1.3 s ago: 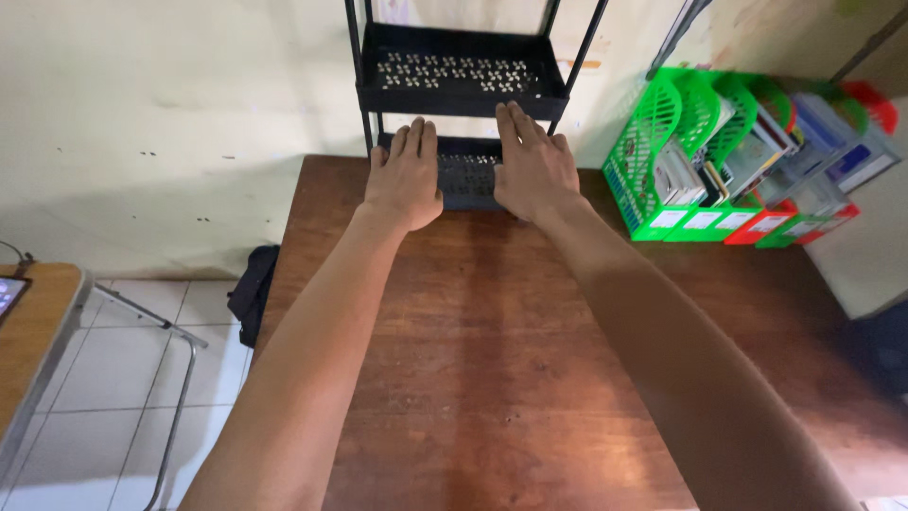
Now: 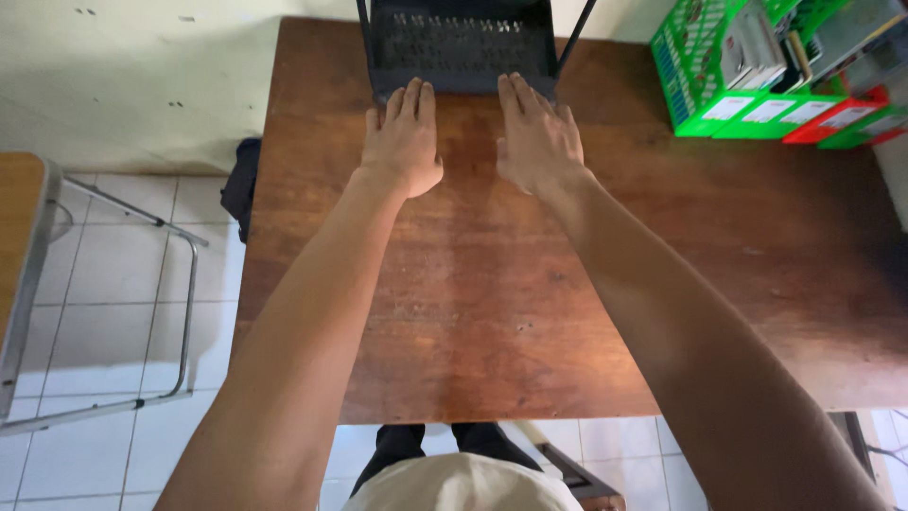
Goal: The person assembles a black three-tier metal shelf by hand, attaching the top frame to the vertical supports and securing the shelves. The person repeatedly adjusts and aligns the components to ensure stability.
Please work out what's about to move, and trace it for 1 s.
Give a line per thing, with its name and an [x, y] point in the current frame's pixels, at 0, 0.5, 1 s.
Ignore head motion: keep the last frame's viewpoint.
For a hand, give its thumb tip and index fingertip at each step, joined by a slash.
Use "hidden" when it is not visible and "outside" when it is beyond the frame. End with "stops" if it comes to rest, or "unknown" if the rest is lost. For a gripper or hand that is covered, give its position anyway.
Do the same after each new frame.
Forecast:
left hand: [434, 159]/[423, 83] [433, 166]/[425, 94] [433, 108]/[421, 3]
right hand: [505, 147]/[509, 77] [505, 159]/[508, 95] [532, 96]/[549, 7]

